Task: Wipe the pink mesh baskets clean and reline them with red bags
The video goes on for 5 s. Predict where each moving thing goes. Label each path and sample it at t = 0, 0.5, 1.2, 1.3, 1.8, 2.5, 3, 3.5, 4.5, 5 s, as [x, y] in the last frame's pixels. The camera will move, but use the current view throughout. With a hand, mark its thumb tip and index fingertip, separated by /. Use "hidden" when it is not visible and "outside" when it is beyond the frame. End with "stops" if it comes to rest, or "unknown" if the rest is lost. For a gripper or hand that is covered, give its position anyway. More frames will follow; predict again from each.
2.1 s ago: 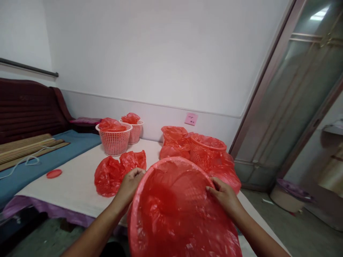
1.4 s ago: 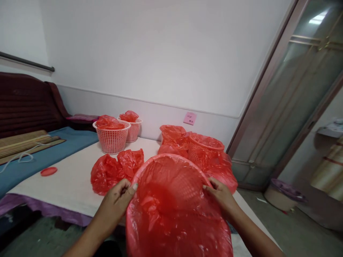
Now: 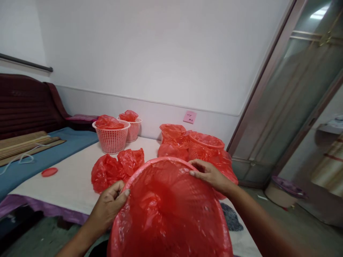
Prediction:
pink mesh basket: [169, 213] [167, 198] [175, 198] [174, 198] [174, 197] [174, 197] [174, 196] [171, 196] [172, 199] [180, 211]
red plastic bag liner: [169, 207] [168, 186] [177, 184] [175, 184] [175, 183] [175, 184] [175, 186] [174, 187] [175, 188] [181, 209]
left hand: [130, 186]/[120, 198] [137, 182]/[134, 192] [151, 180]/[148, 188] [150, 180]/[146, 189] [149, 182]/[147, 186] [141, 189]/[142, 194] [178, 216]/[175, 219] [175, 223]/[174, 228] [206, 230]/[208, 241] unknown
right hand: [190, 170]/[189, 169] [214, 197]/[210, 196] [212, 198]/[207, 202] [212, 199]/[207, 201] [209, 200]/[207, 207] [209, 187]/[209, 181] [212, 190]/[208, 184] [213, 192]/[207, 185] [208, 194]/[211, 187] [223, 204]/[220, 189]

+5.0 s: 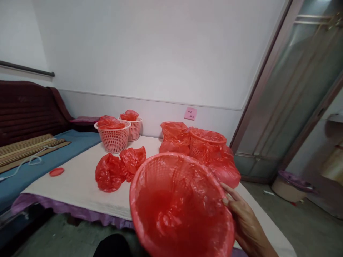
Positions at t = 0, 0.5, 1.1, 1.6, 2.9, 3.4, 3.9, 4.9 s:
pink mesh basket: [180, 206] [197, 206] [197, 205] [198, 205] [197, 205] [194, 203] [195, 203] [188, 194]
red plastic bag liner: [181, 203] [218, 197] [213, 200] [212, 200] [212, 203] [212, 201] [212, 202] [196, 183]
right hand: [221, 197]/[220, 183] [240, 204]/[234, 191] [238, 204]/[231, 187] [237, 202]/[231, 191] [236, 203]/[232, 193] [233, 203]/[230, 197] [233, 204]/[229, 197] [227, 190]/[224, 181]

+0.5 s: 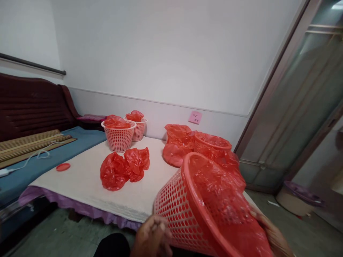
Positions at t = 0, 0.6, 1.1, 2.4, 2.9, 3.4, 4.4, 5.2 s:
pink mesh basket: [201, 211] [204, 210] [204, 210] [203, 209] [200, 208] [201, 207] [195, 198] [189, 191]
red plastic bag liner: [222, 203] [220, 206] [219, 205] [218, 209] [218, 207] [219, 208] [202, 187] [193, 184]
left hand: [167, 212]/[168, 217] [181, 172]/[178, 179] [179, 176]/[178, 180] [190, 205]/[186, 206] [186, 202]/[185, 207] [192, 207]/[188, 210] [168, 178]/[169, 182] [162, 179]/[159, 183]
right hand: [247, 212]/[240, 198] [244, 212]/[237, 194] [244, 210]/[237, 198] [242, 211]/[237, 200] [239, 211]/[235, 205] [239, 212]/[235, 204] [234, 196]/[230, 188] [229, 192]/[226, 184]

